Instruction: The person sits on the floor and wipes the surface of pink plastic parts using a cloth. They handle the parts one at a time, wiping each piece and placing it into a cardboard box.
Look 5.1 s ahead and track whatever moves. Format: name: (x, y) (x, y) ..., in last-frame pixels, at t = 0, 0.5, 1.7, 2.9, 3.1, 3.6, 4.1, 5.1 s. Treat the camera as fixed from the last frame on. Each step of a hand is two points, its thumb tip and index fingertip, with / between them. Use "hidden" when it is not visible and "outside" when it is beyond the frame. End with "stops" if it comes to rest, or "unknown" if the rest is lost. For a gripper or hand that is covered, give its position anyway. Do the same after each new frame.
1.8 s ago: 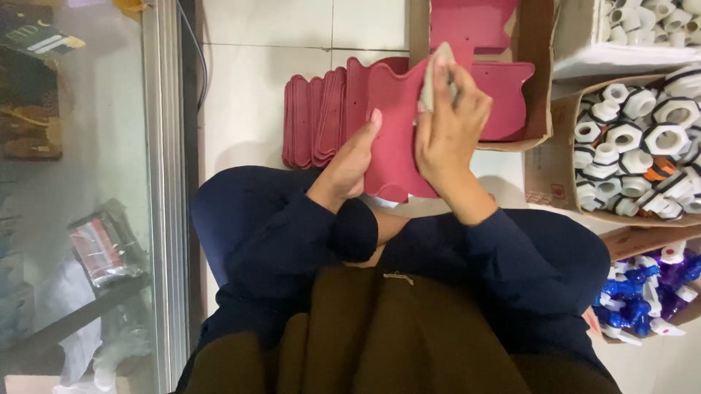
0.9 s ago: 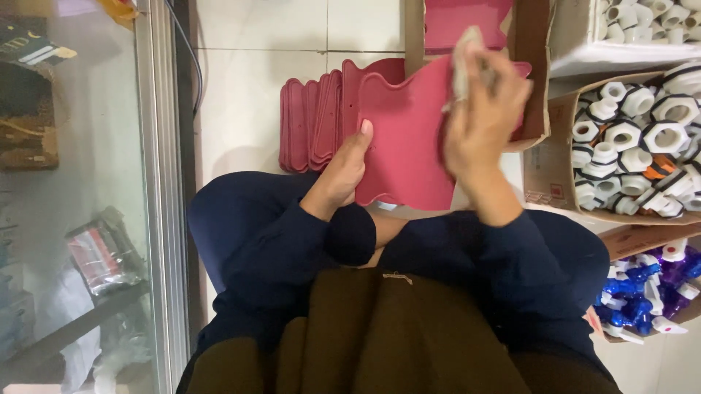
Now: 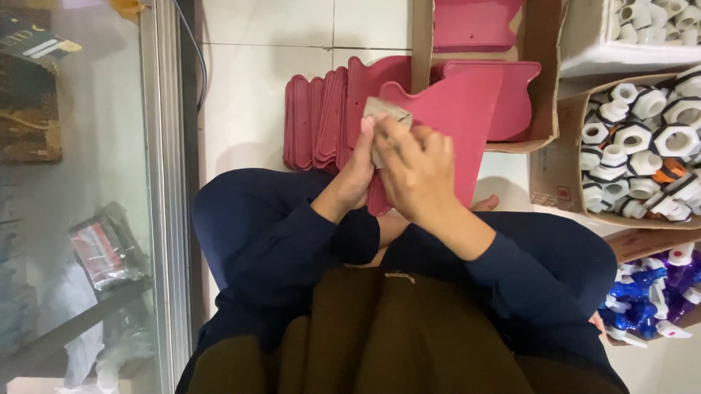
beige wiping cloth: (386, 123) (371, 138) (412, 110) (446, 168) (460, 175) (381, 136) (438, 92) (438, 82)
pink plastic plate: (438, 137) (406, 108) (338, 75) (409, 128) (419, 114) (421, 97) (418, 124) (419, 122)
left hand: (379, 117)/(417, 115) (351, 105)/(388, 118) (265, 75)/(313, 66) (337, 98)/(373, 109) (346, 141)/(367, 114) (373, 156)/(387, 108) (406, 160)/(409, 118) (405, 177)/(411, 128)
right hand: (387, 148)/(377, 127) (375, 164)/(366, 138) (414, 136)/(401, 106) (439, 176)/(425, 164) (464, 192)/(435, 167) (373, 159)/(379, 121) (421, 118)/(438, 70) (438, 112)/(438, 82)

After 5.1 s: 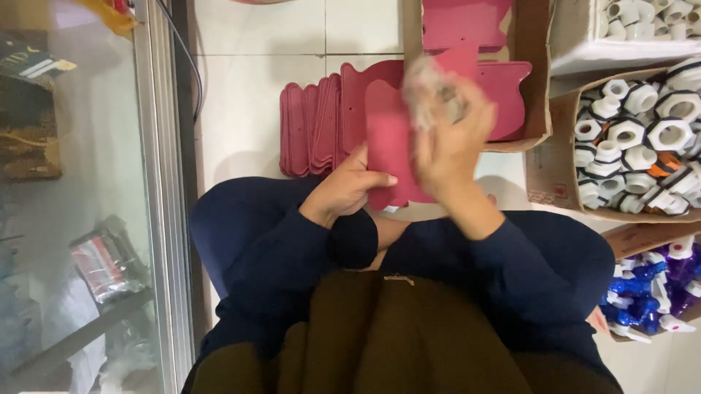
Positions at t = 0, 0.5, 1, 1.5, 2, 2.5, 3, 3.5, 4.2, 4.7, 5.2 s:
beige wiping cloth: (427, 90) (400, 111) (416, 101) (395, 124) (419, 107) (451, 87) (341, 173) (411, 203) (510, 82) (496, 69) (497, 83)
pink plastic plate: (411, 129) (430, 139) (383, 100) (360, 90) (342, 82) (402, 153) (359, 89) (403, 94) (492, 21) (472, 5) (467, 16)
left hand: (399, 183)/(403, 135) (401, 189)/(409, 137) (337, 105)/(376, 103) (304, 98)/(346, 89) (280, 90)/(324, 78) (359, 128)/(389, 132) (287, 92)/(331, 88) (395, 139)/(411, 110) (386, 133)/(367, 87) (383, 126)/(367, 82) (385, 127)/(371, 84)
right hand: (428, 119)/(427, 90) (395, 133)/(385, 106) (413, 126)/(407, 105) (389, 145)/(379, 122) (418, 128)/(406, 103) (457, 111)/(440, 80) (351, 191)/(335, 176) (393, 149)/(395, 143) (537, 31)/(531, 35) (504, 13)/(495, 27) (494, 45)/(499, 40)

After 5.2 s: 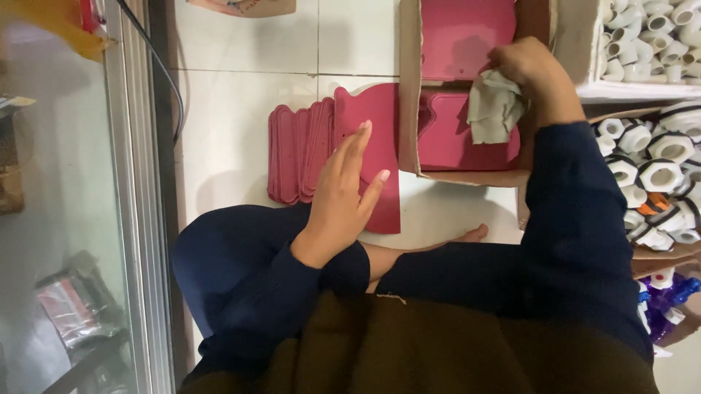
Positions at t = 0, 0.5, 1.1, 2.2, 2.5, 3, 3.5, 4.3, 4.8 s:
beige wiping cloth: (494, 107) (484, 112) (496, 108) (425, 229) (381, 194) (367, 167) (456, 160) (481, 159) (398, 170)
pink plastic plate: (376, 153) (376, 153) (376, 153) (376, 153) (376, 153) (376, 153) (376, 153) (381, 186) (426, 206)
left hand: (384, 172)/(370, 127) (382, 172)/(367, 127) (383, 179)/(372, 136) (416, 223)/(411, 210) (355, 163)/(355, 161) (364, 174)/(362, 168) (350, 158)/(340, 151) (360, 147)/(335, 136) (369, 147)/(391, 144)
right hand: (492, 70)/(497, 64) (463, 71)/(474, 74) (485, 68)/(505, 69) (446, 158)/(446, 132) (412, 164)/(384, 165) (367, 215)/(374, 175) (479, 162)/(446, 133) (503, 151)/(483, 129) (402, 197)/(412, 157)

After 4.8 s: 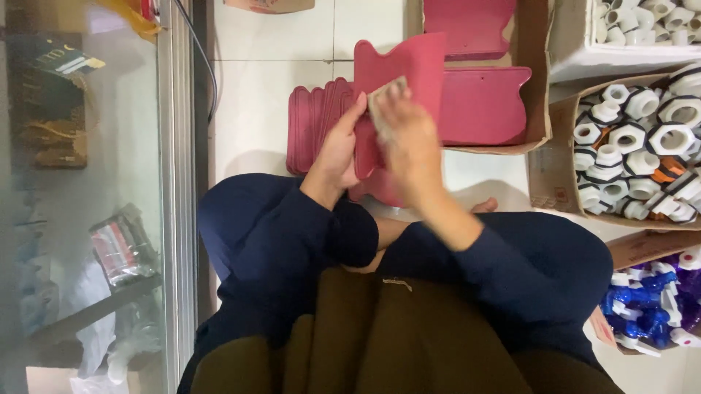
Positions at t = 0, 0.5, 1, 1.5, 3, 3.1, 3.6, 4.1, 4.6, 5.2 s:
beige wiping cloth: (388, 105) (409, 84) (471, 55) (384, 97) (376, 122) (366, 135) (367, 131) (347, 152) (395, 111) (469, 106)
pink plastic plate: (399, 107) (383, 75) (403, 83) (399, 58) (394, 74) (372, 45) (331, 30) outside (324, 13) (349, 38)
left hand: (367, 96)/(388, 96) (362, 108)/(400, 100) (381, 124)/(409, 128) (368, 113)/(405, 100) (343, 112)/(400, 116) (325, 110)/(383, 130) (339, 99)/(382, 106) (301, 80)/(347, 73) (334, 93)/(375, 94) (321, 91)/(329, 73)
right hand: (392, 130)/(400, 93) (391, 114)/(396, 71) (480, 74)/(483, 49) (372, 134)/(371, 95) (358, 154)/(353, 127) (350, 163)/(342, 140) (357, 158)/(357, 133) (343, 180)/(341, 151) (386, 133)/(386, 100) (476, 80)/(447, 71)

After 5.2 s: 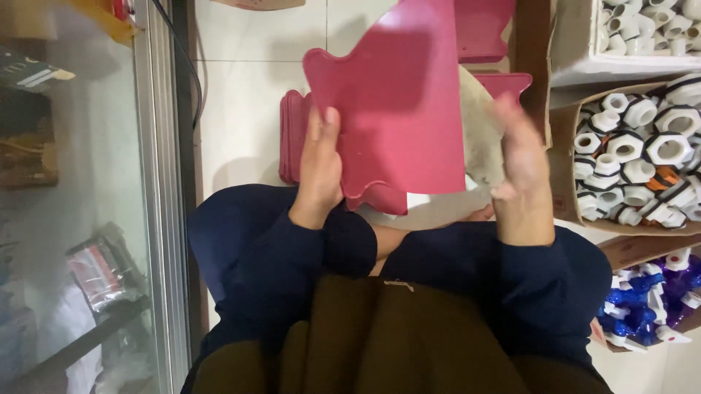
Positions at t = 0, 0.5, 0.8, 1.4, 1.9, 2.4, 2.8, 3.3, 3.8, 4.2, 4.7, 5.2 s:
beige wiping cloth: (482, 129) (448, 190) (522, 148) (401, 125) (420, 117) (523, 77) (429, 118) (469, 95) (420, 122) (415, 122) (487, 79) (410, 112)
pink plastic plate: (394, 107) (386, 166) (422, 155) (416, 121) (430, 134) (430, 150) (434, 143) (409, 121) (394, 111) (346, 78) (419, 153) (361, 91)
left hand: (323, 110)/(330, 87) (321, 90)/(355, 117) (351, 169)/(384, 122) (390, 187)/(396, 114) (396, 200)/(410, 144) (394, 195)/(407, 149) (403, 199)/(418, 141) (380, 186)/(384, 140) (346, 114)/(390, 113) (277, 84)/(327, 72) (374, 139)/(412, 140) (301, 89)/(353, 85)
right hand: (492, 104)/(458, 90) (450, 205)/(426, 190) (502, 174)/(495, 141) (386, 155)/(384, 121) (412, 142)/(412, 117) (504, 95)/(508, 70) (417, 139)/(410, 114) (449, 118)/(451, 94) (407, 144)/(402, 123) (405, 142)/(403, 130) (472, 98)/(468, 74) (408, 134)/(400, 123)

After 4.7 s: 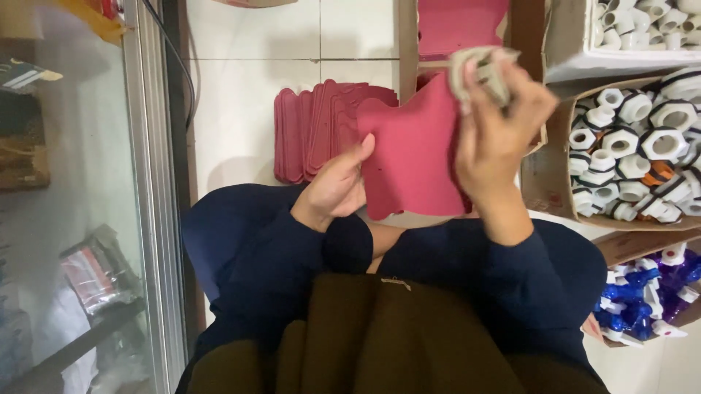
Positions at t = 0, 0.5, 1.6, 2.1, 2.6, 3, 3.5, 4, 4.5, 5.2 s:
beige wiping cloth: (482, 74) (404, 109) (381, 158) (485, 93) (438, 44) (472, 57) (468, 34) (467, 32) (350, 189) (390, 173)
pink plastic plate: (414, 151) (354, 88) (360, 72) (539, 16) (471, 3) (460, 16) (461, 18) (456, 28) stops
left hand: (369, 137)/(407, 138) (293, 87)/(346, 83) (368, 129)/(337, 86) (354, 117)/(314, 68) (348, 107)/(319, 63) (349, 103)/(316, 58) (350, 97)/(318, 56) (297, 84)/(263, 49) (251, 92)/(220, 66) (384, 121)/(375, 125)
right hand: (467, 95)/(462, 69) (403, 131)/(394, 120) (383, 159)/(386, 147) (505, 76)/(498, 89) (455, 29)/(454, 38) (466, 35)/(482, 37) (473, 38)/(474, 42) (456, 39)/(470, 17) (334, 205)/(357, 162) (366, 189)/(371, 144)

